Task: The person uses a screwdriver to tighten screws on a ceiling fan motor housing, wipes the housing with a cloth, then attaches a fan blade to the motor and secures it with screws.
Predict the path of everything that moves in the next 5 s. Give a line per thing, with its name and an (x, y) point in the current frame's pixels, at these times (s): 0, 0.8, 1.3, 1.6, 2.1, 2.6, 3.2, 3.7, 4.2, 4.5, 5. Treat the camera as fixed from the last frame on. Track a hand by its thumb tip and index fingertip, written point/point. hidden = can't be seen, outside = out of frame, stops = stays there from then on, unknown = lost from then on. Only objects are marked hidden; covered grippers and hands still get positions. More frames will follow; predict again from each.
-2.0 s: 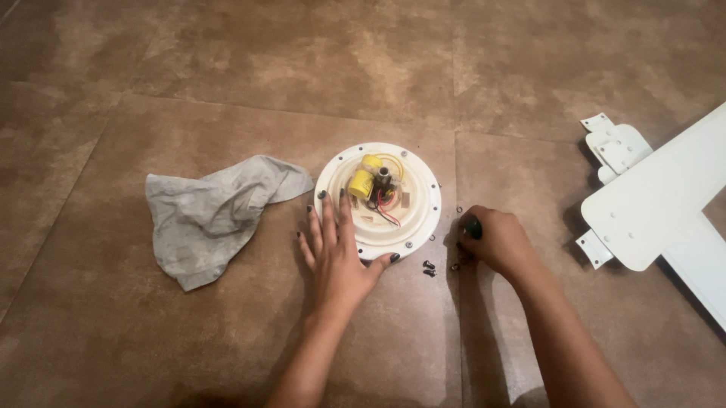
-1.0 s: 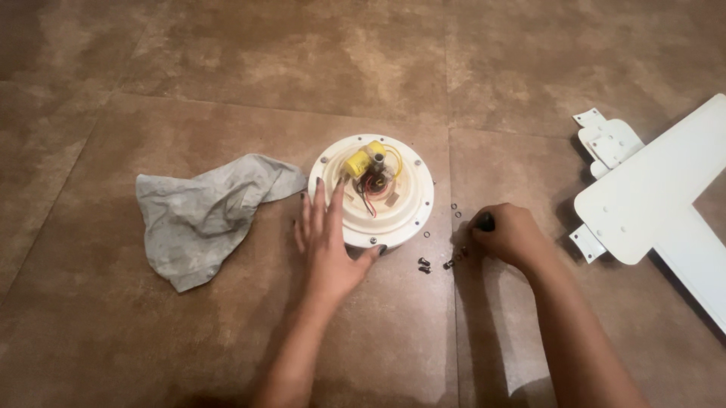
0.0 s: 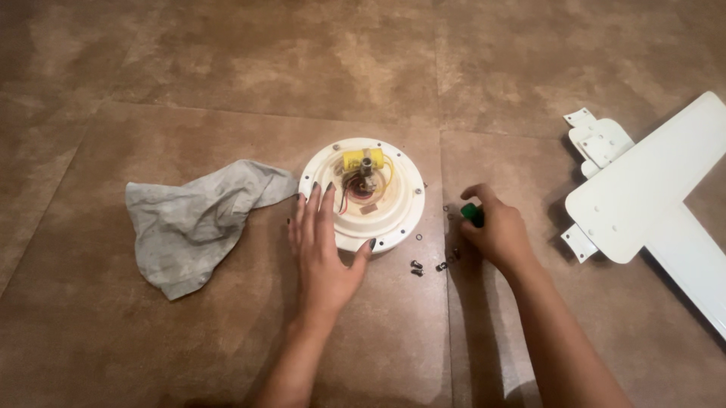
green-handled screwdriver: (479, 221) (426, 241) (439, 237) (484, 225) (477, 230) hidden hidden hidden hidden hidden (502, 267)
small dark screw: hidden (405, 253) (402, 251) (395, 249) (399, 249) (395, 247) (401, 243) (415, 277) (422, 279) (424, 278) hidden
left hand: (371, 248)/(329, 190) (405, 254)/(413, 239) (399, 255)/(400, 240) (391, 253)/(398, 239) (391, 251)/(397, 245) (388, 250)/(395, 243) (393, 246)/(398, 240) (406, 286)/(411, 277) (409, 291)/(414, 274) (398, 279)/(394, 271) (319, 225)/(320, 217)
right hand: (466, 224)/(470, 197) (417, 258)/(412, 245) (426, 255)/(419, 242) (480, 239)/(486, 223) (476, 233)/(478, 210) (454, 253)/(453, 250) (436, 240)/(428, 230) (458, 250)/(451, 245) (466, 247)/(457, 241) (460, 237)/(454, 223) (421, 220)/(414, 200)

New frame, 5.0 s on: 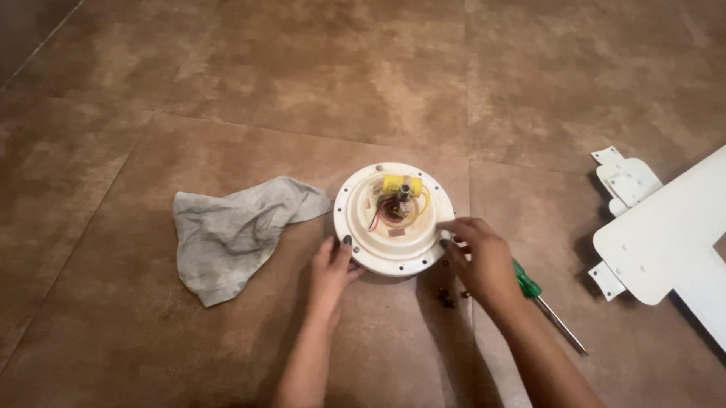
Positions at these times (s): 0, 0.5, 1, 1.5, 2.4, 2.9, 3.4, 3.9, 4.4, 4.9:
grey cloth: (235, 235) (235, 235) (235, 235) (242, 230) (434, 210) (409, 155) (429, 209) (413, 173) (422, 185) (417, 188)
left hand: (346, 244)/(346, 236) (358, 248)/(358, 242) (360, 248)/(356, 238) (267, 250)/(233, 228) (416, 249)/(357, 183) (395, 252)/(369, 174) (409, 248)/(358, 188) (357, 255)/(356, 172) (383, 272)/(361, 194) (398, 292)/(364, 216)
right hand: (448, 246)/(443, 225) (417, 261)/(406, 211) (464, 226)/(471, 186) (458, 241)/(466, 199) (441, 237)/(446, 202) (425, 195)/(412, 175) (427, 255)/(431, 225) (434, 205)/(422, 191) (428, 230)/(424, 207) (430, 228)/(419, 210)

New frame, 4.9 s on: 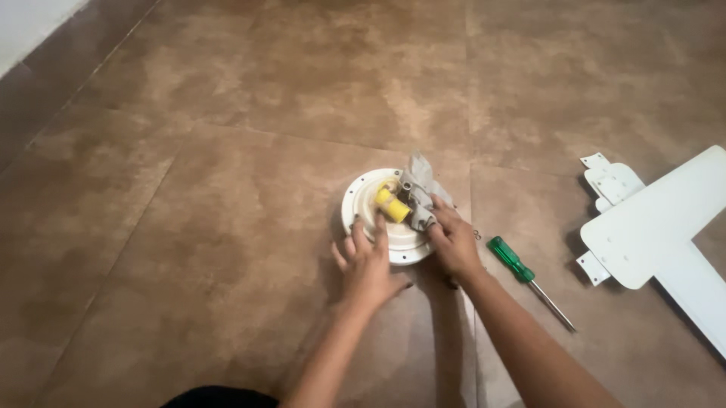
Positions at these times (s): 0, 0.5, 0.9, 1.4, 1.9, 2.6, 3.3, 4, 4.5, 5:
round white fan motor housing: (395, 216) (399, 215) (393, 219) (388, 220) (389, 221) (379, 223) (386, 228) (389, 217) (393, 223) (396, 221)
grey cloth: (423, 190) (408, 177) (429, 193) (422, 192) (413, 186) (419, 200) (409, 189) (433, 219) (425, 244) (683, 173)
left hand: (406, 284)/(375, 215) (367, 268)/(367, 201) (397, 272)/(368, 206) (382, 283)/(357, 205) (375, 275)/(364, 197) (396, 282)/(355, 219) (376, 289)/(360, 203) (403, 261)/(366, 209) (382, 268)/(361, 206) (371, 286)/(351, 238)
right hand: (436, 227)/(425, 211) (437, 207)/(424, 196) (431, 238)/(432, 213) (444, 231)/(438, 208) (434, 222)/(425, 202) (434, 239)/(431, 215) (434, 225)/(423, 206) (423, 264)/(429, 240) (445, 262)/(432, 252) (575, 228)/(602, 192)

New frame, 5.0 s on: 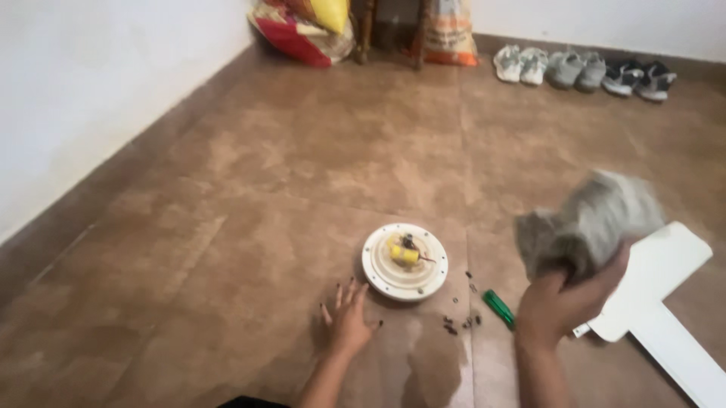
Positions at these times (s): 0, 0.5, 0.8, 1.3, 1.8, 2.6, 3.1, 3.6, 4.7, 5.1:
round white fan motor housing: (405, 262) (405, 262) (405, 262) (405, 262) (388, 247) (399, 257) stops
grey cloth: (588, 224) (394, 278) (417, 300) (416, 300) (419, 250) (400, 229) (400, 228) (434, 248) (402, 301) (320, 286)
left hand: (380, 325)/(364, 283) (397, 324)/(380, 283) (400, 303)/(397, 288) (389, 295)/(381, 277) (405, 277)/(370, 229) (398, 291)/(384, 235) (406, 288)/(383, 233) (415, 290)/(382, 239) (396, 307)/(388, 282) (300, 287)/(289, 269)
right hand: (529, 264)/(543, 238) (420, 301)/(413, 277) (430, 302)/(442, 264) (437, 309)/(436, 272) (412, 277)/(419, 251) (410, 233)/(398, 227) (414, 237)/(402, 227) (436, 270)/(434, 248) (418, 309)/(416, 297) (489, 312)/(494, 299)

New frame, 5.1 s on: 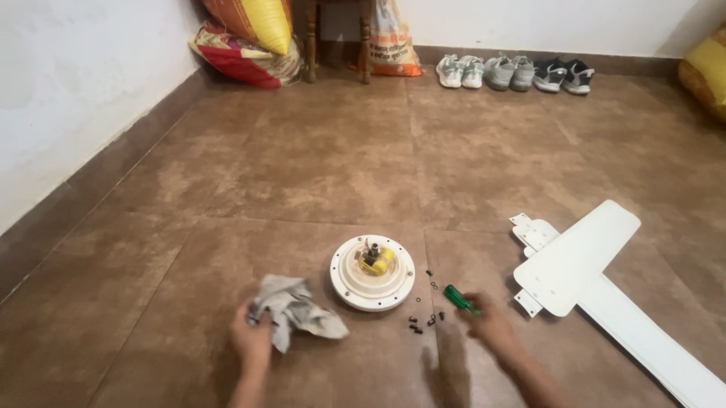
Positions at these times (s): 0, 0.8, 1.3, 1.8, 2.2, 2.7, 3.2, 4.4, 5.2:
grey cloth: (290, 309) (259, 319) stops
white fan blade: (576, 256) (576, 258) (561, 253) (501, 234) (473, 275) (542, 291) (545, 296) (556, 322) (545, 311)
left hand: (270, 313)/(256, 296) (354, 306)/(339, 277) (420, 316)/(414, 287) (465, 304)/(460, 293) (407, 327)/(415, 317) (385, 331)/(399, 316) (364, 319)/(361, 277) (384, 304)/(359, 267) (379, 320)/(358, 277)
right hand: (461, 312)/(465, 298) (554, 299)/(556, 299) (526, 295)/(525, 288) (483, 306)/(480, 300) (496, 297)/(472, 292) (592, 287)/(513, 279) (535, 293)/(533, 286) (544, 318)/(537, 313) (528, 313)/(527, 309)

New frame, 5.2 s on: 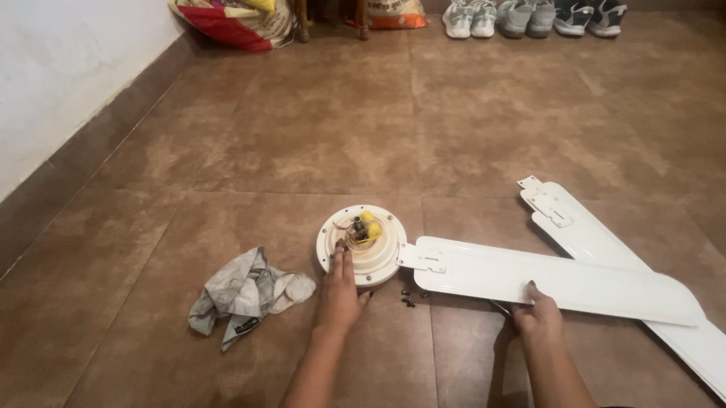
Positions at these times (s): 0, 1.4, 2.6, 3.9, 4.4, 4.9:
small dark screw: hidden hidden (406, 295) (410, 294) (411, 272) (411, 248)
left hand: (369, 293)/(347, 249) (374, 297)/(362, 258) (406, 299)/(406, 292) (405, 300)/(409, 287) (412, 273)/(414, 267) (405, 249)/(409, 250)
right hand: (532, 284)/(531, 281) (527, 290)/(541, 303) (446, 285)/(444, 277) (421, 298)/(419, 286) (420, 279)/(420, 268) (440, 257)/(441, 247)

